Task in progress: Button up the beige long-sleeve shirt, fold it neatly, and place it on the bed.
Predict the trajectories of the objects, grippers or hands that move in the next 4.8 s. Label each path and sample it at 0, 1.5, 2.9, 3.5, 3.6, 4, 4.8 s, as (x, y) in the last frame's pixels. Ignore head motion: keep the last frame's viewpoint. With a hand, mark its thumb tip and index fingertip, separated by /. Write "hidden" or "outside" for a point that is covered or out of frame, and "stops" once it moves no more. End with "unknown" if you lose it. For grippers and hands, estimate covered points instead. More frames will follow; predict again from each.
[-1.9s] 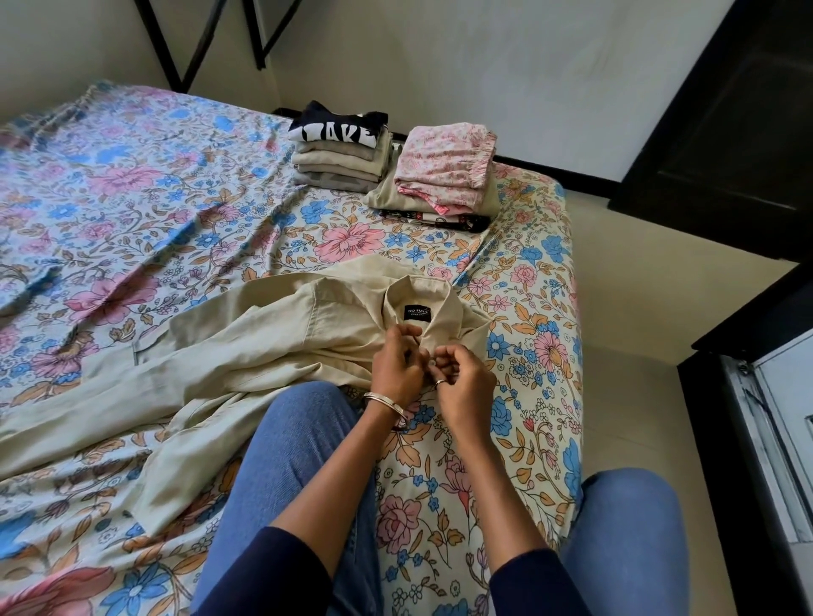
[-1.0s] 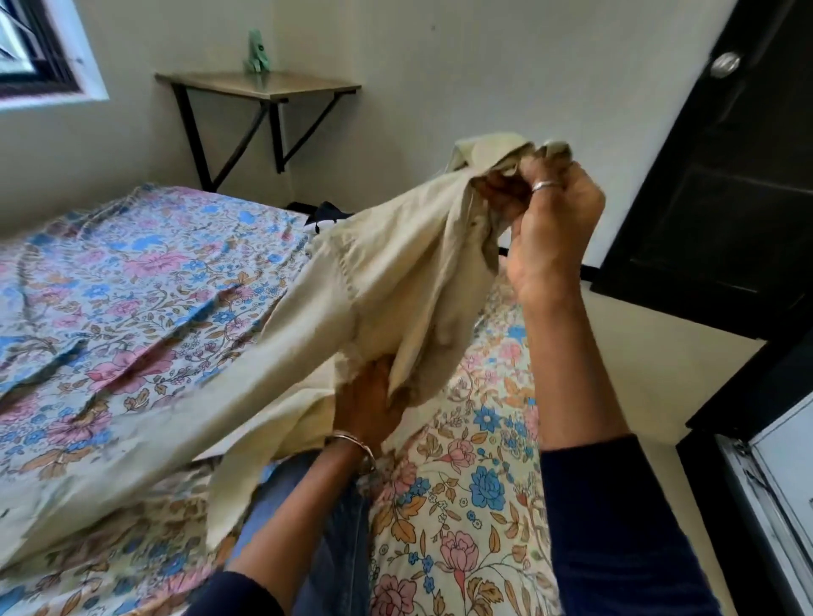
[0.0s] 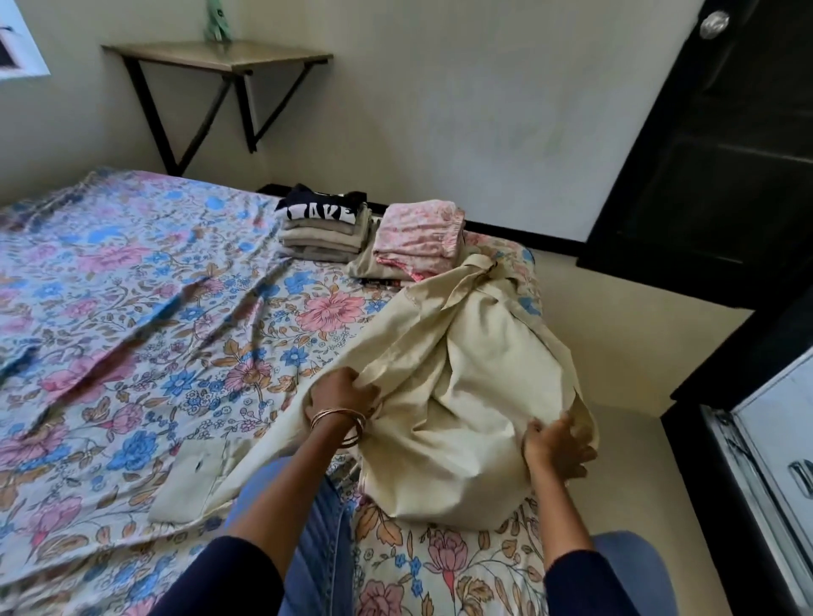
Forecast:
beige long-sleeve shirt: (451, 381) (477, 389) (463, 414) (454, 416) stops
left hand: (375, 386)/(363, 393) (458, 396)/(444, 384) (479, 528)/(478, 521) (487, 527)/(484, 524) (487, 528)/(485, 524) (486, 528)/(485, 526) (480, 524)/(479, 507)
right hand: (533, 426)/(560, 423) (616, 367)/(612, 357) (512, 550)/(516, 538) (506, 542)/(504, 524) (502, 544)/(499, 526) (500, 542)/(501, 524) (494, 545)/(496, 537)

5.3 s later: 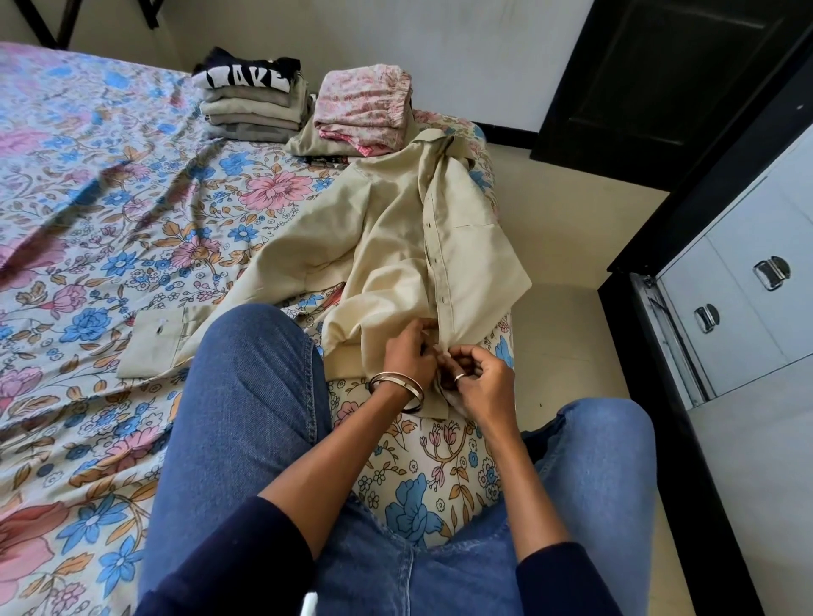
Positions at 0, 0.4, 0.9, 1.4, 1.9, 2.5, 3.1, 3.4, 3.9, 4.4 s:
beige long-sleeve shirt: (409, 262) (410, 270) (412, 273) stops
left hand: (428, 349)/(434, 329) (415, 329)/(425, 313) (391, 322)/(390, 323) (424, 328)/(417, 300) (439, 322)/(416, 300) (439, 328)/(419, 308) (445, 324)/(427, 312) (435, 333)/(431, 320) (434, 330)/(431, 320) (420, 336)/(441, 307)
right hand: (444, 359)/(448, 356) (453, 363)/(460, 373) (457, 328)/(461, 326) (465, 325)/(460, 317) (454, 322)/(448, 314) (452, 330)/(451, 319) (444, 332)/(446, 328) (445, 332)/(445, 334) (453, 332)/(449, 333) (455, 328)/(455, 329)

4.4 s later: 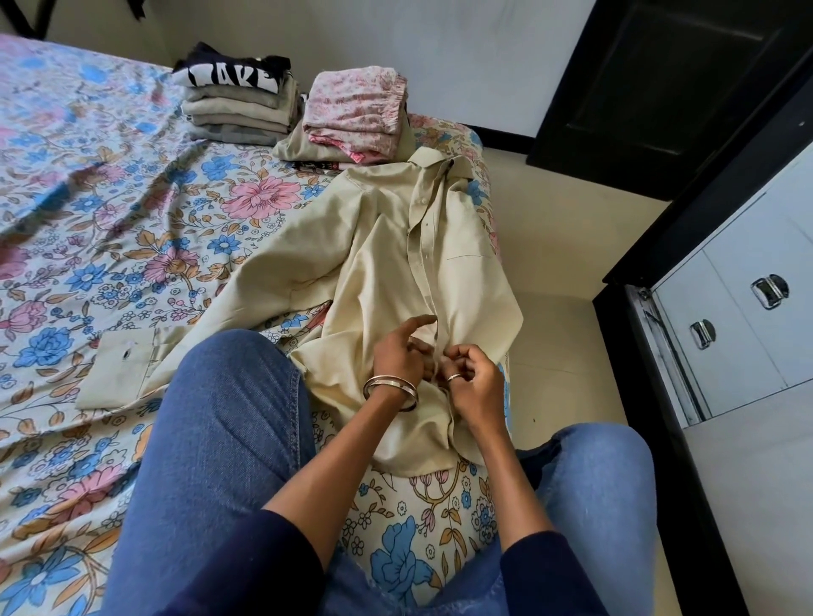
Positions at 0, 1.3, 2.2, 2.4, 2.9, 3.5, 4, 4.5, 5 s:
left hand: (411, 359)/(434, 328) (421, 306)/(424, 298) (432, 299)/(432, 300) (434, 301)/(435, 301) (428, 306)/(430, 306) (432, 302)/(435, 314) (422, 309)/(423, 284) (419, 312)/(424, 297) (417, 294)/(435, 269)
right hand: (448, 352)/(449, 353) (445, 307)/(447, 302) (448, 300)/(444, 295) (450, 306)/(444, 298) (450, 306)/(441, 303) (437, 314)/(438, 316) (438, 314)/(434, 317) (439, 311)/(439, 313) (438, 267)/(444, 267)

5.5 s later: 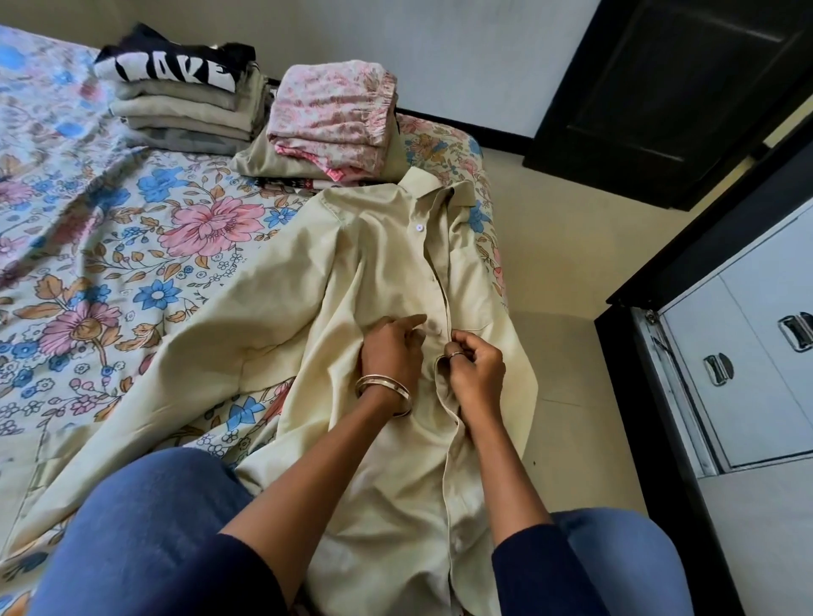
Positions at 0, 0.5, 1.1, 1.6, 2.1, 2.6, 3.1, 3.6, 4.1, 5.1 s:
beige long-sleeve shirt: (406, 381) (408, 383) (407, 382) (407, 382) (406, 385) (405, 385) (406, 384) (407, 387) (406, 385) (405, 411)
left hand: (420, 330)/(425, 315) (429, 330)/(430, 325) (422, 317)/(423, 314) (424, 312)/(423, 314) (419, 317)/(423, 322) (414, 316)/(408, 290) (417, 316)/(411, 293) (433, 343)/(442, 311) (428, 308)/(434, 293) (411, 336)/(411, 338)
right hand: (449, 344)/(448, 332) (456, 327)/(455, 324) (437, 321)/(433, 309) (436, 314)/(433, 317) (424, 327)/(428, 325) (424, 325)/(429, 321) (435, 327)/(431, 321) (435, 294)/(448, 282) (457, 301)/(455, 318) (432, 338)/(431, 322)

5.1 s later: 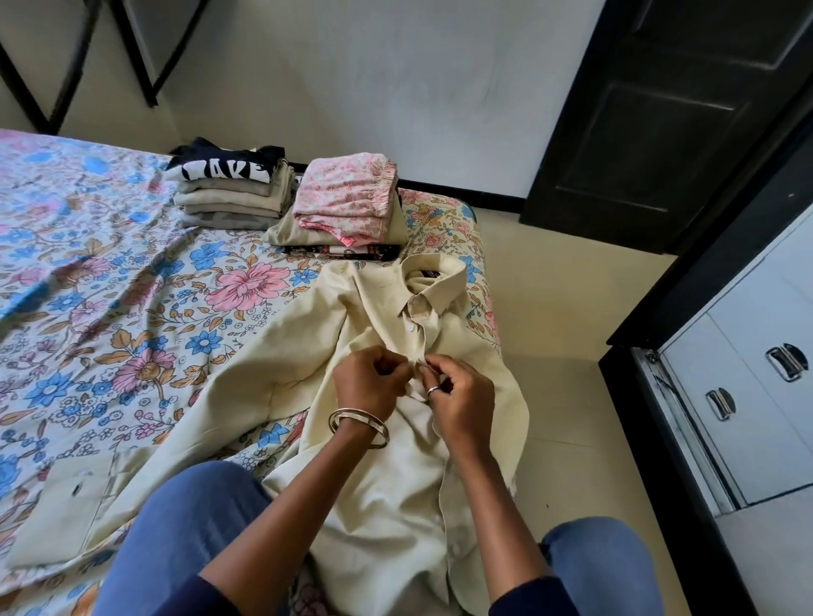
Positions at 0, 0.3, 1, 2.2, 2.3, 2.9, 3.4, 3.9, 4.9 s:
left hand: (408, 368)/(407, 369) (407, 377)/(410, 377) (415, 376)/(416, 387) (407, 397)/(409, 361) (412, 407)/(418, 375) (407, 373)/(409, 359) (413, 369)/(414, 359) (414, 352)/(414, 345) (415, 364)/(414, 358)
right hand: (425, 369)/(424, 356) (425, 385)/(418, 371) (414, 383)/(415, 381) (433, 360)/(436, 356) (416, 361)/(426, 351) (438, 392)/(433, 373) (450, 375)/(450, 371) (420, 343)/(422, 335) (435, 355)/(432, 336)

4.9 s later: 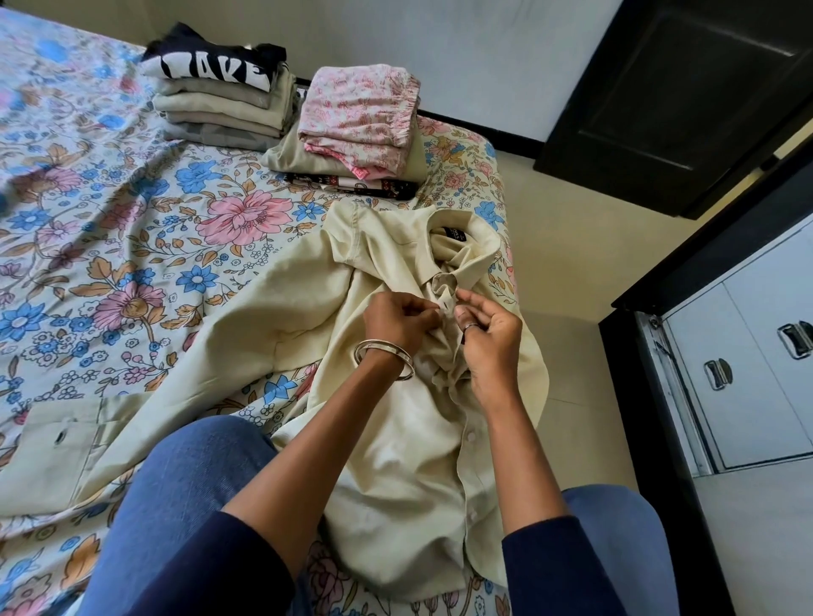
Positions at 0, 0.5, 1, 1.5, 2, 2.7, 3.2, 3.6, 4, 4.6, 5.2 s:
beige long-sleeve shirt: (417, 394) (417, 392) (416, 393) (415, 394) (417, 394) (412, 391) (402, 388) (392, 423) (394, 420) (417, 420) (427, 398)
left hand: (437, 319)/(437, 313) (440, 311)/(437, 306) (436, 315)/(436, 310) (428, 316)/(426, 311) (416, 317)/(424, 286) (363, 281)/(346, 245) (226, 258)/(223, 260) (116, 291)/(123, 243) (321, 321)/(329, 308) (348, 281)/(342, 242) (324, 75)/(288, 60)
right hand: (461, 311)/(459, 290) (449, 316)/(453, 297) (451, 317)/(450, 303) (439, 329)/(438, 309) (436, 324)/(439, 317) (478, 309)/(496, 289) (504, 326)/(522, 331) (492, 377)/(507, 373) (479, 359)/(481, 322) (527, 239)/(545, 203) (644, 256)/(681, 237)

